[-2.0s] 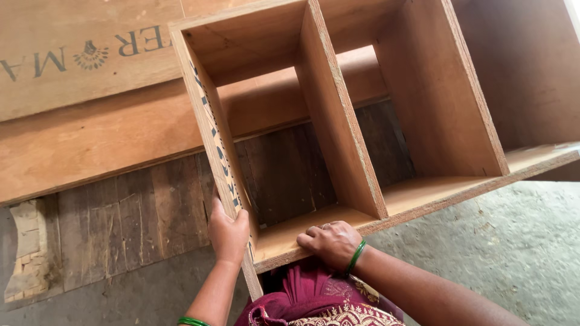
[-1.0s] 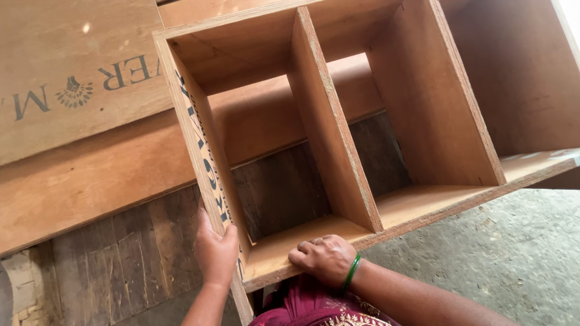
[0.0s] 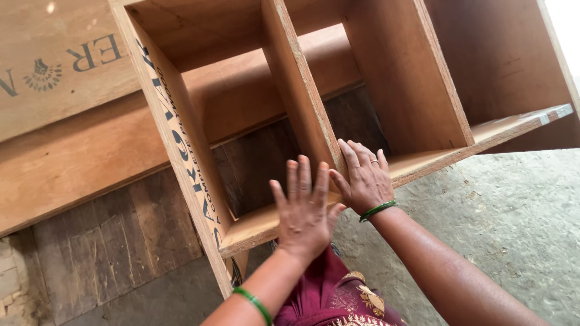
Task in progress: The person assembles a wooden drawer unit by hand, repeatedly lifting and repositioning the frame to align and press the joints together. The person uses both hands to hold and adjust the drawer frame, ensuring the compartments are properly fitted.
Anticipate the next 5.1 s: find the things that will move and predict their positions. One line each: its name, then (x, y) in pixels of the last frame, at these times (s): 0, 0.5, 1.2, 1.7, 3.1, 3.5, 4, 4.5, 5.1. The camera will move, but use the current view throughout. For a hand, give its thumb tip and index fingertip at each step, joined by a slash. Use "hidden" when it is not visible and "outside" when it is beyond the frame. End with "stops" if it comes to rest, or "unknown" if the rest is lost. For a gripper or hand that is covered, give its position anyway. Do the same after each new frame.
plywood drawer frame with three compartments: (358, 86) (369, 76) (358, 89) (372, 105) (388, 69) (393, 69) (396, 70) (414, 70) (422, 66)
left hand: (340, 207)/(319, 165) (353, 205)/(337, 164) (380, 218)/(360, 178) (369, 223)/(358, 175) (412, 190)/(382, 154) (446, 166)/(439, 125) (451, 168)/(438, 123) (444, 183)/(424, 135) (475, 139)/(462, 114)
right hand: (331, 173)/(344, 139) (342, 170)/(349, 137) (387, 170)/(384, 150) (413, 181)/(411, 141) (453, 142)/(439, 116) (458, 141)/(442, 116) (460, 139)/(442, 116) (493, 138)/(467, 114) (500, 132)/(473, 114)

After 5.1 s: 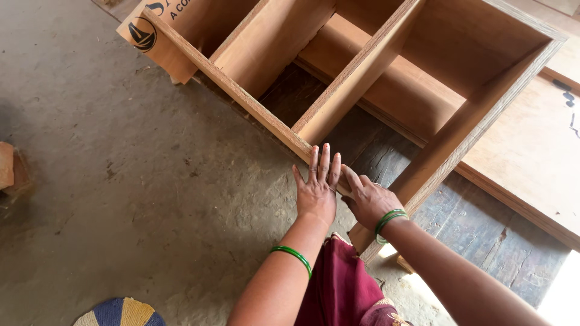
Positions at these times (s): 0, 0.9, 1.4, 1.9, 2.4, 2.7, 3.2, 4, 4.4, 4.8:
plywood drawer frame with three compartments: (326, 63) (347, 57) (354, 57) (338, 57) (340, 69) (338, 76) (339, 73) (336, 72) (333, 68) (345, 65)
left hand: (331, 188)/(337, 152) (348, 194)/(345, 162) (394, 207)/(364, 185) (416, 216)/(411, 210) (471, 249)/(463, 236) (494, 261)/(479, 241) (499, 267)/(471, 236) (393, 230)/(379, 208) (388, 234)/(379, 219) (392, 218)/(394, 204)
right hand: (344, 199)/(345, 164) (370, 213)/(366, 195) (390, 216)/(383, 196) (399, 194)/(406, 196) (402, 192)/(407, 194) (403, 191)/(408, 194) (403, 190)/(409, 195) (403, 224)/(397, 200) (403, 214)/(388, 201) (421, 200)/(400, 186)

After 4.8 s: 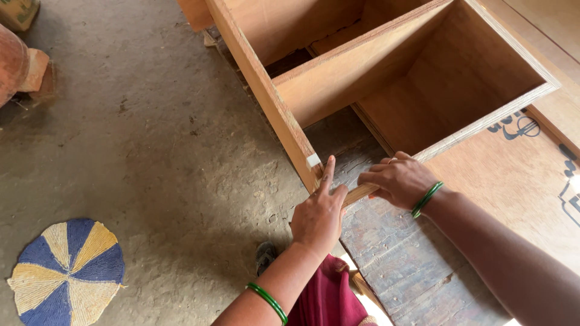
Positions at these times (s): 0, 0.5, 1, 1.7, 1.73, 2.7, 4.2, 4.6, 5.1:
plywood drawer frame with three compartments: (331, 38) (325, 40) (327, 42) (328, 39) (329, 38) (338, 37) (329, 25) (327, 37) (330, 26)
left hand: (332, 203)/(339, 191) (331, 214)/(326, 199) (331, 216)/(323, 202) (330, 214)/(333, 189) (335, 211)/(338, 186) (363, 201)/(357, 188) (389, 175)/(374, 157) (325, 169)/(324, 135) (295, 116)/(290, 80)
right hand: (370, 199)/(355, 179) (355, 203)/(344, 185) (358, 179)/(359, 157) (367, 206)/(365, 168) (369, 205)/(365, 167) (419, 172)/(401, 156) (397, 187)/(377, 145) (331, 182)/(346, 144) (341, 181)/(354, 153)

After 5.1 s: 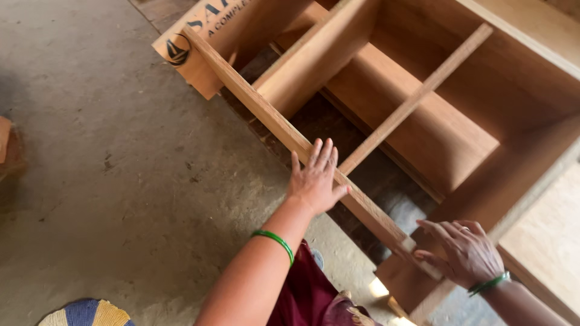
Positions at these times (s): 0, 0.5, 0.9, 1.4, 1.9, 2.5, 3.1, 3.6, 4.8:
plywood drawer frame with three compartments: (376, 91) (376, 77) (364, 68) (340, 46) (329, 41) (309, 13) (313, 16) (308, 21) (311, 11)
left hand: (351, 186)/(336, 146) (278, 133)/(285, 103) (243, 100)/(266, 78) (235, 84)/(248, 60) (210, 50)/(200, 43) (210, 23)/(203, 27) (212, 20)/(205, 24) (219, 19)/(211, 20) (228, 55)/(236, 31)
right hand: (416, 252)/(417, 215) (319, 177)/(327, 141) (330, 186)/(343, 161) (249, 103)/(271, 71) (241, 92)/(237, 73) (234, 81)/(237, 67) (231, 78)/(235, 61) (230, 74)/(238, 60) (230, 80)/(251, 45)

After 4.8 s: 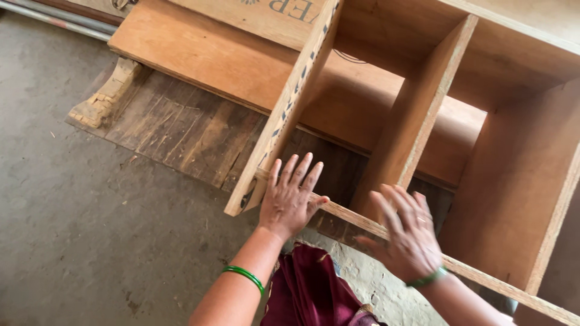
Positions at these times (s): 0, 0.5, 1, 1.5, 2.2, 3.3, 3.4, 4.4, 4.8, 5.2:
plywood drawer frame with three compartments: (471, 145) (499, 154) (493, 157) (485, 191) (526, 202) (548, 210) (549, 206) (554, 190) (576, 191) outside
left hand: (328, 198)/(319, 161) (429, 265)/(428, 219) (434, 268)/(415, 220) (441, 300)/(463, 261) (436, 288)/(443, 245) (533, 314)/(529, 277) (531, 315)/(525, 278) outside/(576, 308) outside outside
right hand: (361, 239)/(380, 191) (410, 265)/(409, 234) (466, 299)/(472, 255) (470, 295)/(468, 259) outside/(530, 284) outside/(544, 276) (555, 324)/(553, 274) (577, 316)/(548, 290) outside outside

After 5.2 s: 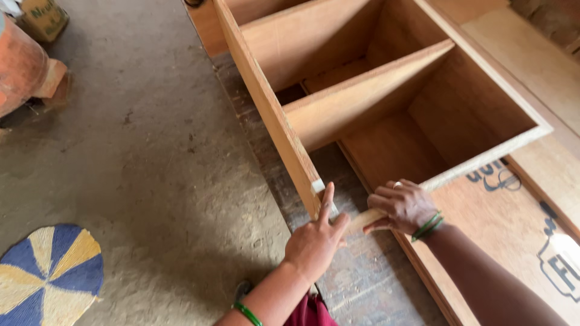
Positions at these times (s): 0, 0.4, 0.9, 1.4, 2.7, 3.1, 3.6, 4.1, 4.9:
plywood drawer frame with three compartments: (349, 65) (351, 68) (353, 68) (347, 71) (306, 50) (308, 33) (308, 38) (317, 29) (311, 21)
left hand: (346, 240)/(338, 223) (343, 242)/(324, 196) (343, 253)/(332, 209) (351, 250)/(338, 202) (272, 151)/(291, 106) (257, 109)/(265, 83) (248, 85)/(267, 52) (243, 60)/(252, 24) (243, 40)/(249, 33)
right hand: (366, 232)/(375, 203) (365, 232)/(375, 204) (363, 204)/(374, 207) (372, 197)/(380, 199) (337, 118)/(343, 116) (272, 112)/(292, 87) (280, 113)/(294, 95) (262, 79)/(282, 73) (254, 75)/(272, 75)

